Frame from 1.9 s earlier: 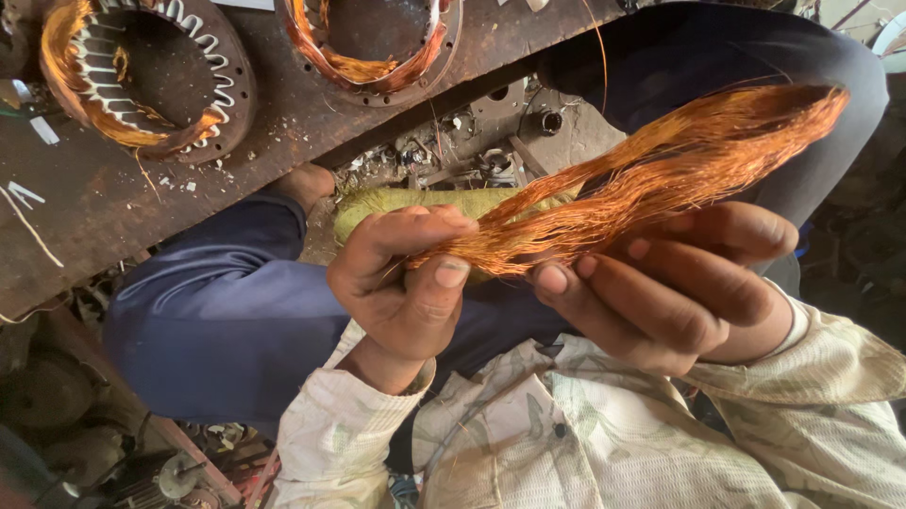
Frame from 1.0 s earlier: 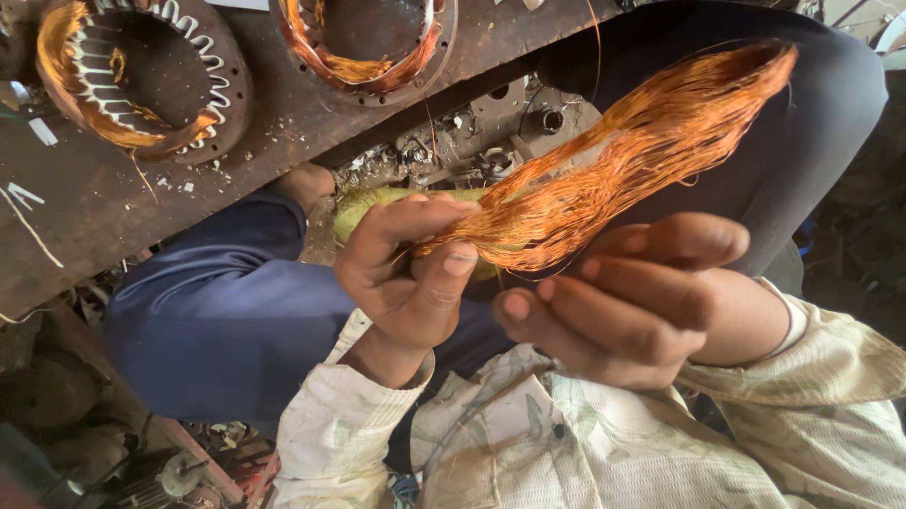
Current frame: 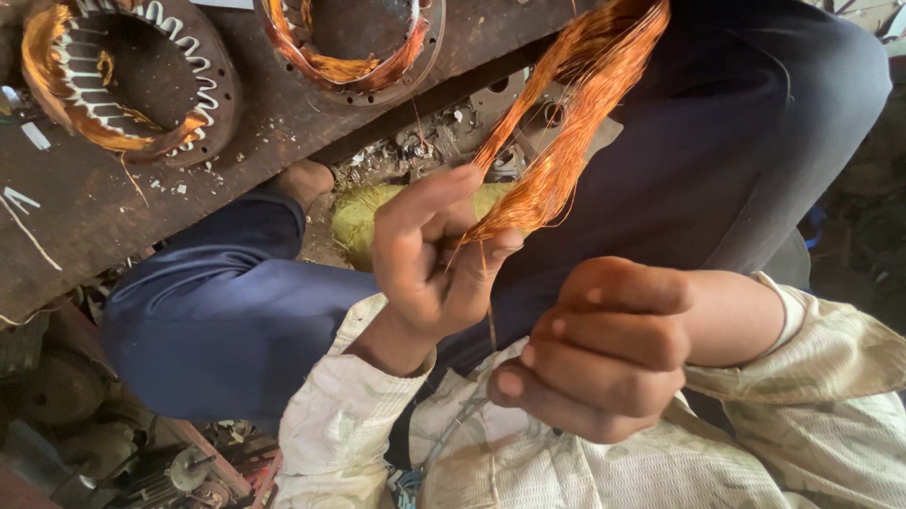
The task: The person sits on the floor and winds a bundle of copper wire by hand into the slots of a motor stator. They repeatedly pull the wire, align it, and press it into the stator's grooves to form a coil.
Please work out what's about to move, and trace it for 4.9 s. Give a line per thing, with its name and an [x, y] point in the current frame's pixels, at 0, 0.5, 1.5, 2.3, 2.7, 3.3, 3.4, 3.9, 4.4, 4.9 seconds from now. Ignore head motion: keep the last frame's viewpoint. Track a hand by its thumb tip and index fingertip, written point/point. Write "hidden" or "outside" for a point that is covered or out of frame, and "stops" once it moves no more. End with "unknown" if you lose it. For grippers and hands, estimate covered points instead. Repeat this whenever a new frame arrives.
copper wire coil bundle: [573, 127] [586, 142] [523, 202] [525, 204] [519, 198] [530, 199] [529, 199] [512, 183] [516, 197] [525, 177]
left hand: [508, 233]/[464, 179] [405, 255]/[384, 215] [460, 212]/[447, 171] [438, 198]/[450, 196] [458, 195]/[463, 192] [459, 196]/[463, 198] [453, 194]/[461, 189] [427, 188]/[441, 177] [456, 194]/[462, 186] [408, 194]/[417, 187]
right hand: [498, 338]/[508, 379] [573, 296]/[608, 238] [526, 207]/[537, 173] [603, 138]/[551, 167] [561, 173]/[563, 160] [640, 110]/[616, 119] [605, 148]/[594, 117] [520, 219]/[559, 194] [548, 190]/[564, 145] [800, 6]/[766, 6]

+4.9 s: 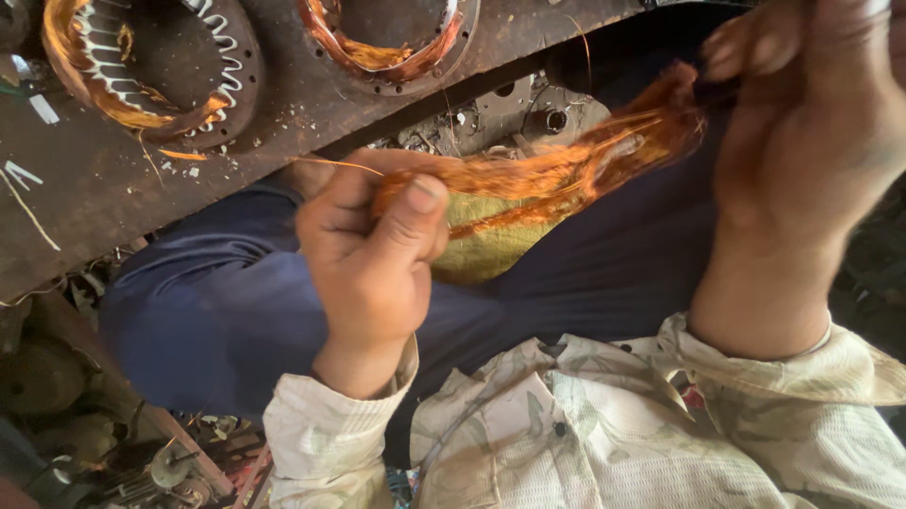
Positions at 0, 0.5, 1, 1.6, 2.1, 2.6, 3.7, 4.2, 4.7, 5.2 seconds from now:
copper wire coil bundle: [545, 173] [542, 125] [530, 98] [524, 96] [529, 95] [532, 105] [496, 73] [505, 80] [492, 87] [372, 148]
left hand: [424, 187]/[433, 180] [334, 152]/[362, 147] [279, 146]/[319, 159] [278, 142]/[317, 171] [288, 138]/[321, 176] [311, 136]/[345, 145] [277, 121]/[312, 129] [292, 136]/[318, 127] [298, 141]/[327, 134] [380, 134]/[375, 157]
right hand: [842, 1]/outside outside [796, 28]/outside [720, 62]/[752, 25] [697, 75]/[723, 56] [665, 100]/[691, 41] [756, 48]/[792, 21] [659, 78]/outside [698, 54]/[711, 39] [588, 43]/[578, 36]

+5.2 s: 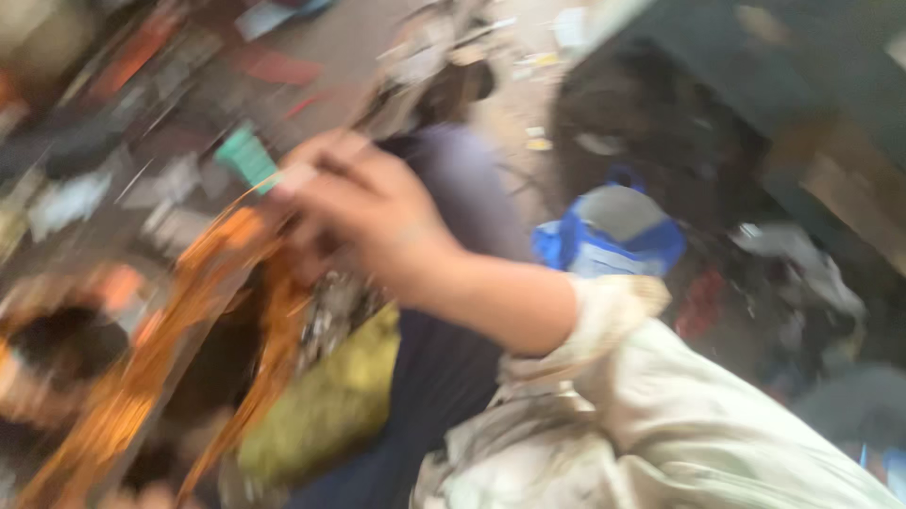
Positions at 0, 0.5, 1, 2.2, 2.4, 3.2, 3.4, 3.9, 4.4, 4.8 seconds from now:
copper wire coil bundle: [177, 346] [229, 271] [282, 218] [279, 222] [276, 222] [244, 260] [250, 268] [276, 251] [271, 255] [279, 253]
left hand: [192, 326]/[198, 343] [224, 276]/[230, 298] [131, 362]/[163, 360] [135, 388]/[139, 366] [113, 397]/[140, 374] [115, 420]/[149, 387] [129, 421]/[160, 384] [142, 402]/[172, 385] stops
right hand: [302, 189]/[303, 181] [392, 97]/[376, 75] [534, 10]/[527, 11] [500, 24]/[485, 36] [504, 3]/[489, 20] [402, 157]/[403, 148] [434, 114]/[422, 114] [435, 94]/[427, 108] [436, 109]/[418, 124] [439, 89]/[431, 102]

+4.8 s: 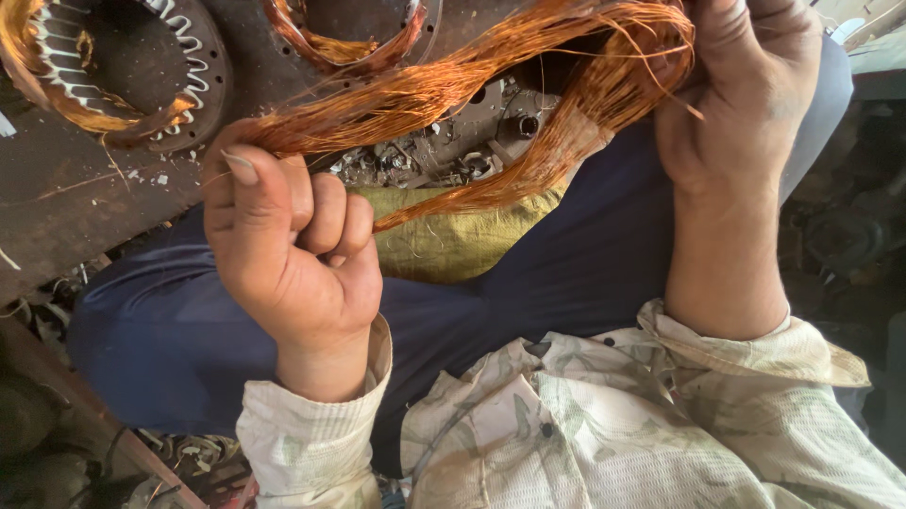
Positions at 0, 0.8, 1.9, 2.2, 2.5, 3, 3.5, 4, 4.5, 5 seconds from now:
copper wire coil bundle: [453, 85] [439, 71] [415, 47] [415, 50] [410, 49] [423, 58] [422, 57] [437, 61] [405, 43] [402, 44]
left hand: [238, 162]/[274, 173] [226, 143]/[265, 181] [210, 141]/[257, 199] [207, 142]/[258, 203] [204, 150]/[250, 188] [220, 166]/[260, 170] [228, 162]/[263, 159] [198, 167]/[254, 203] [210, 159]/[263, 196] [223, 149]/[274, 184]
right hand: outside/[698, 5] outside outside/[724, 10] [725, 10]/[692, 29] [702, 27]/[677, 39] [651, 30]/[660, 24] [653, 44]/[642, 50] [659, 66]/[649, 64] [637, 72]/[644, 62] [639, 69]/[645, 53]

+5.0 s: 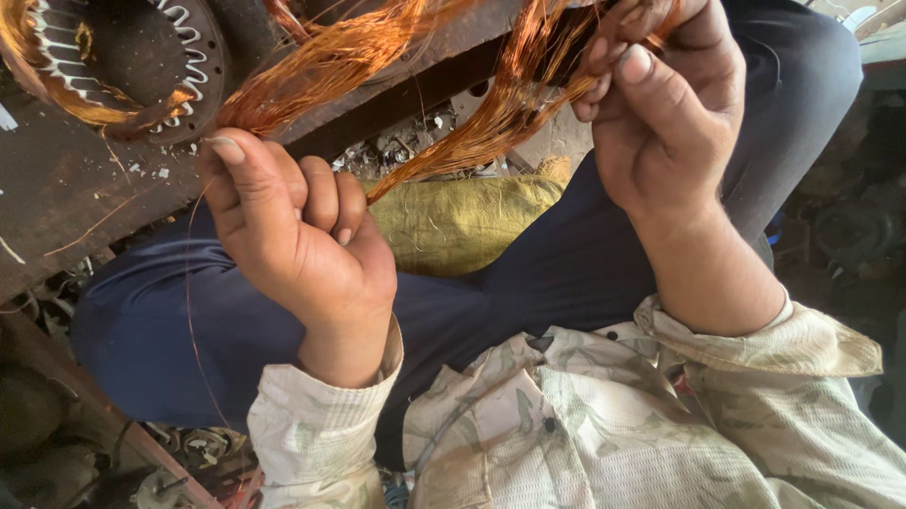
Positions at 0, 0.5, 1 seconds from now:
right hand: [638, 58]/[643, 41] [655, 66]/[648, 61] [638, 89]/[639, 71]

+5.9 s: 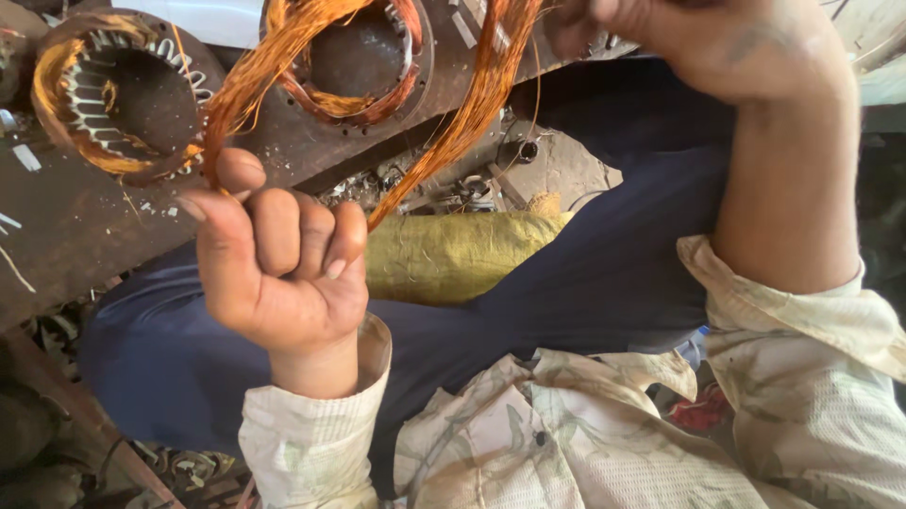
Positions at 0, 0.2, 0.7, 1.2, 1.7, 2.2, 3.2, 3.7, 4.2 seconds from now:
copper wire coil bundle: [319, 17] [304, 24] [297, 37] [332, 45] [393, 48] [453, 124] [487, 79] [508, 76] [432, 66]
left hand: [180, 203]/[258, 197] [183, 196]/[261, 183] [197, 192]/[276, 176] [239, 185]/[309, 172] [274, 193]/[358, 182] [356, 199]/[430, 205] [527, 214]/[456, 107] [533, 193]/[482, 126] [418, 217]/[458, 170]

